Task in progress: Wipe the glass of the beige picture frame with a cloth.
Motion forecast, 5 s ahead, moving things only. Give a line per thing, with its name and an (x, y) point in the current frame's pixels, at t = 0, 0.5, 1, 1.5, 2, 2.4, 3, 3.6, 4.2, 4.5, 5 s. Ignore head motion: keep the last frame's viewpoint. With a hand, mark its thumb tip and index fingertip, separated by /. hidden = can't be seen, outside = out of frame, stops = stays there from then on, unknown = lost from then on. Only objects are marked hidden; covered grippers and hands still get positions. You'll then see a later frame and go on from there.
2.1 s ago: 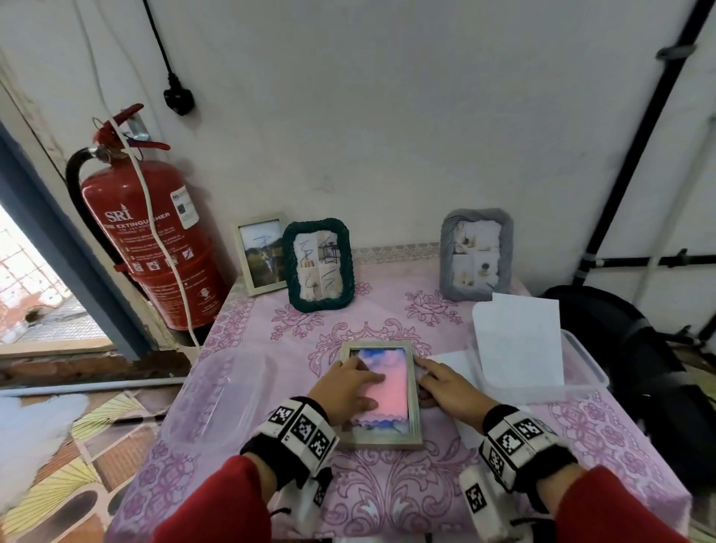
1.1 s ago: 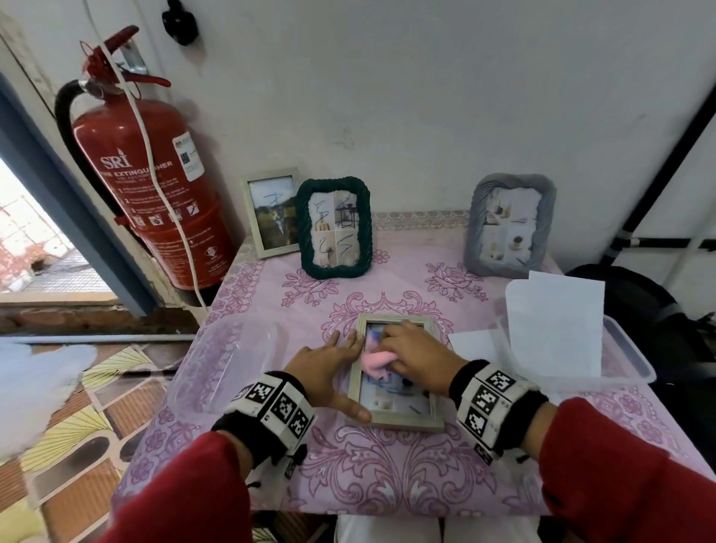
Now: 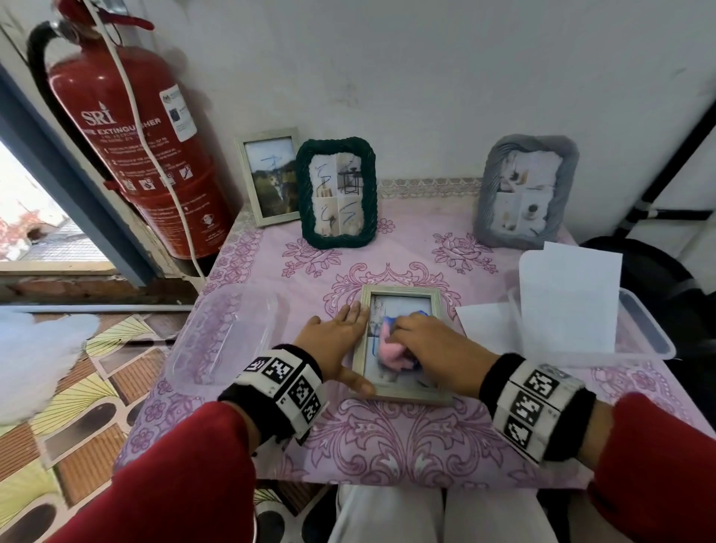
pink and blue cloth: (393, 347) (407, 324) (384, 362) (403, 320) (397, 372) (410, 328) (381, 364) (408, 320) (386, 360) (413, 364) (401, 313)
right hand: (412, 357)/(398, 361) (419, 329)/(402, 322) (392, 368)/(373, 358) (418, 324)/(395, 310) (408, 381)/(399, 377) (418, 325)/(422, 321) (395, 373)/(378, 364) (420, 316)/(423, 315) (392, 360)/(380, 362) (422, 365)/(421, 368) (409, 309)/(401, 304)

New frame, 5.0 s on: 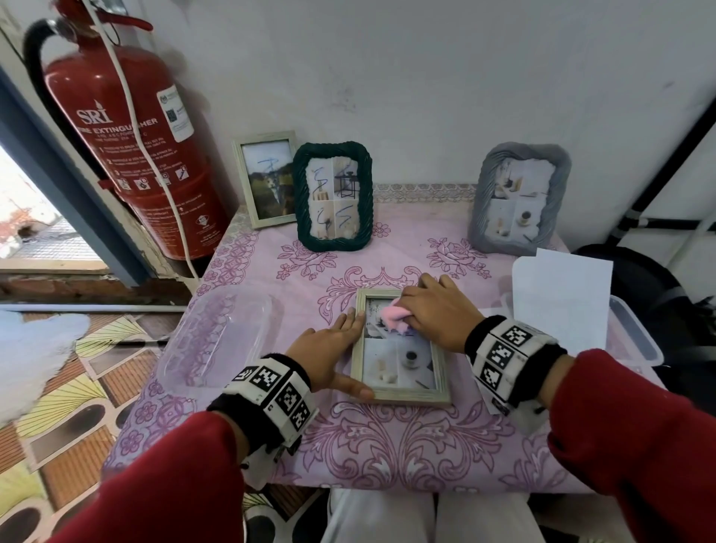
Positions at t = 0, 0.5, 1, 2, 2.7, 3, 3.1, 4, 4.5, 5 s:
pink and blue cloth: (395, 317) (379, 361) (399, 329) (406, 324) (410, 336) (402, 345) (399, 346) (397, 343) (403, 344) (409, 339)
left hand: (369, 396)/(366, 311) (367, 396)/(365, 311) (368, 395)/(364, 311) (367, 395)/(363, 311) (368, 394)/(363, 311) (368, 394)/(363, 311) (367, 394)/(363, 311) (379, 363)/(370, 316) (396, 340)/(372, 329) (401, 331)/(386, 303)
right hand: (403, 313)/(395, 309) (387, 362)/(369, 351) (407, 323)/(394, 315) (415, 323)/(433, 297) (423, 320)/(414, 285) (410, 338)/(412, 305) (411, 337)/(415, 303) (436, 345)/(431, 315) (435, 345)/(436, 319) (435, 345)/(437, 319)

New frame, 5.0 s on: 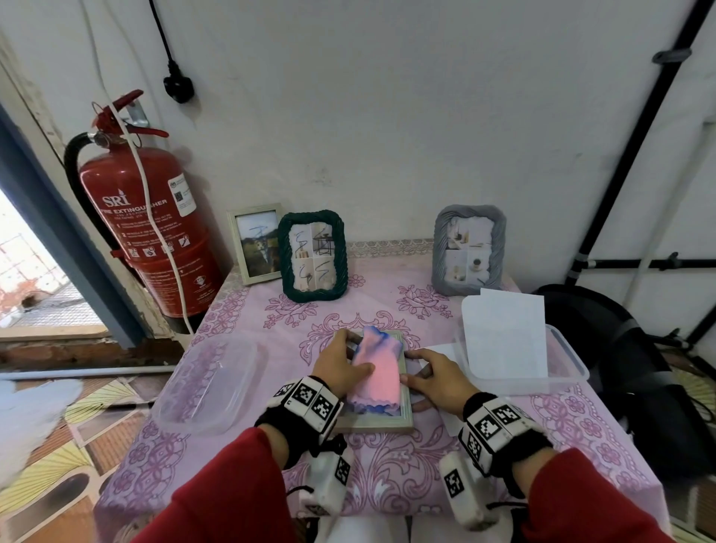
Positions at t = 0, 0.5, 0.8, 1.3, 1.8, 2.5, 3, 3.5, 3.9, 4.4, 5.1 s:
beige picture frame with collage photo: (374, 381) (374, 381) (374, 381) (374, 381) (374, 381) (369, 380) (376, 326) (387, 290) (398, 212) (384, 186) (382, 217)
pink and blue cloth: (376, 371) (319, 329) (230, 324) (216, 377) (223, 386) (201, 382) stops
left hand: (369, 365)/(357, 341) (313, 325)/(304, 305) (225, 317)/(218, 295) (208, 373)/(204, 341) (229, 393)/(239, 364) (310, 330)/(306, 319) (348, 303)/(344, 295) (348, 257)/(354, 251) (359, 195)/(361, 189) (356, 154)/(357, 140) (366, 183)/(364, 181)
right hand: (402, 377)/(404, 355) (402, 377)/(405, 356) (404, 379)/(406, 358) (402, 379)/(405, 358) (403, 379)/(405, 359) (388, 379)/(400, 375) (404, 326)/(416, 301) (426, 254)/(423, 263) (435, 181)/(434, 185) (409, 167)/(413, 168) (401, 208)/(405, 204)

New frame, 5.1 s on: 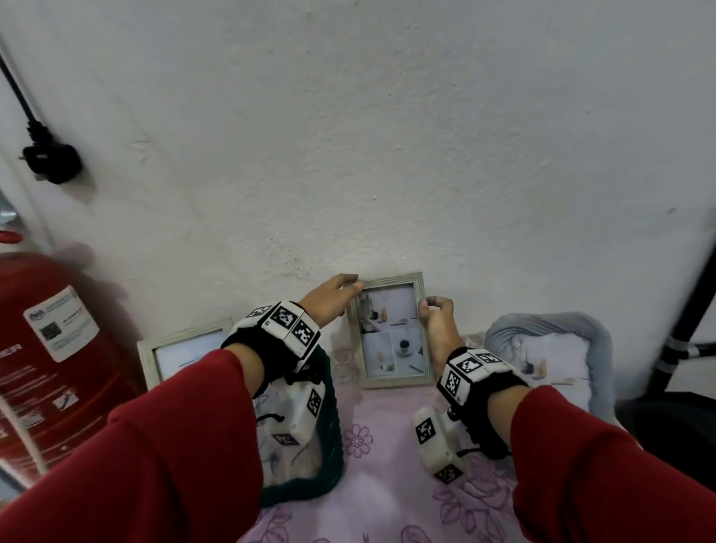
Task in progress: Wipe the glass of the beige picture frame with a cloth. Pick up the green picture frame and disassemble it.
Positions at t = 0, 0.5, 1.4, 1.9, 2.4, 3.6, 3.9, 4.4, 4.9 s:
beige picture frame with collage photo: (392, 330) (398, 344) stops
green braided picture frame: (291, 428) (291, 428) (291, 428) (291, 428) (277, 424) outside outside outside outside
rounded photo insert with white back: (286, 441) (286, 441) (286, 441) (286, 441) (269, 432) outside outside hidden hidden
left hand: (361, 279)/(358, 271) (367, 288)/(363, 290) (346, 285)/(336, 260) (228, 313)/(237, 290) (232, 410)/(210, 377) (223, 538)/(214, 467) outside outside outside
right hand: (418, 306)/(422, 301) (431, 316)/(432, 316) (410, 278)/(426, 252) (336, 309)/(337, 290) (319, 404)/(348, 370) (418, 483)/(409, 508) outside outside outside

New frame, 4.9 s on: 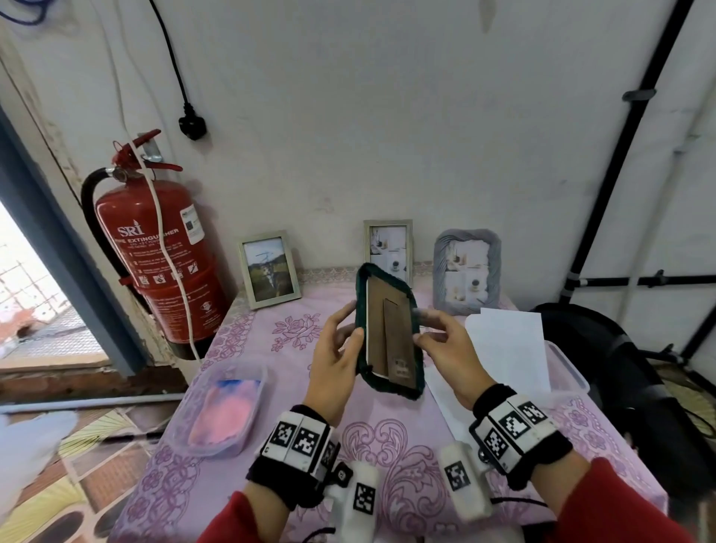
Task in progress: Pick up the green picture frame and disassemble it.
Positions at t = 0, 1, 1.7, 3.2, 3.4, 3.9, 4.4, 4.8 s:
green braided picture frame: (388, 331) (377, 397) stops
brown frame backing board: (390, 331) (378, 395) (379, 394) (381, 400) (380, 401) (381, 400) (378, 396) (378, 394)
left hand: (359, 329)/(358, 302) (354, 426)/(350, 389) (348, 430)/(351, 392) (348, 357)/(338, 356) (346, 357)/(338, 357) (339, 360)/(342, 360) (378, 399)/(357, 402) (388, 405)/(363, 401)
right hand: (416, 335)/(413, 311) (406, 425)/(401, 389) (414, 428)/(415, 378) (393, 356)/(402, 353) (399, 357)/(404, 353) (404, 357)/(404, 350) (411, 398)/(409, 370) (409, 402)/(408, 379)

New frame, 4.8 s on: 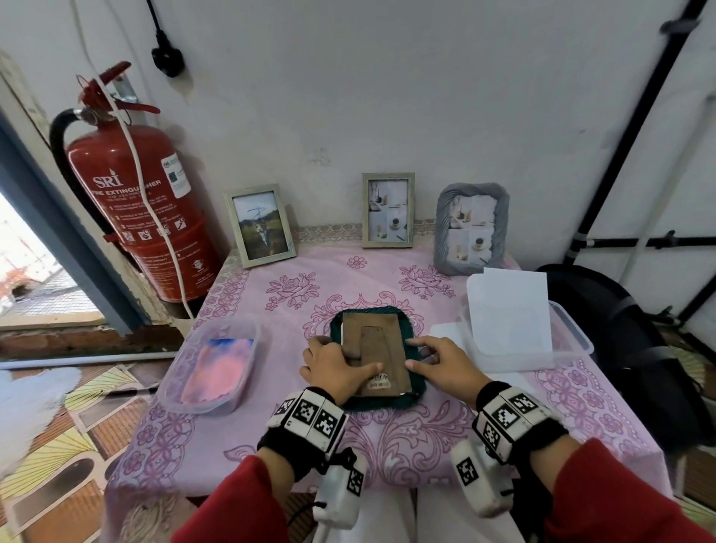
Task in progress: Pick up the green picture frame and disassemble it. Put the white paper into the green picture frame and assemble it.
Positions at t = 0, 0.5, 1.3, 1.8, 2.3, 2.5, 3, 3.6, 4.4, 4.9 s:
brown frame backing board: (375, 354) (368, 352) (314, 361) (292, 367) stops
rounded photo insert with white back: hidden (375, 360) (375, 360) (375, 360) (375, 360) (366, 361) (368, 353) (353, 341) (436, 342) (465, 359)
left hand: (385, 364)/(359, 360) (370, 359)/(350, 351) (306, 367)/(287, 342) (279, 375)/(268, 357) (326, 354)/(320, 348) (344, 357)/(332, 352) (343, 357)/(334, 355) (328, 346)/(319, 340) (411, 348)/(401, 342) (449, 366)/(435, 356)
right hand: (406, 361)/(406, 338) (401, 364)/(402, 338) (399, 367)/(400, 339) (401, 368)/(401, 341) (400, 368)/(401, 341) (400, 369)/(400, 341) (400, 368)/(400, 339) (404, 363)/(407, 340) (525, 356)/(521, 352) (523, 371)/(517, 365)

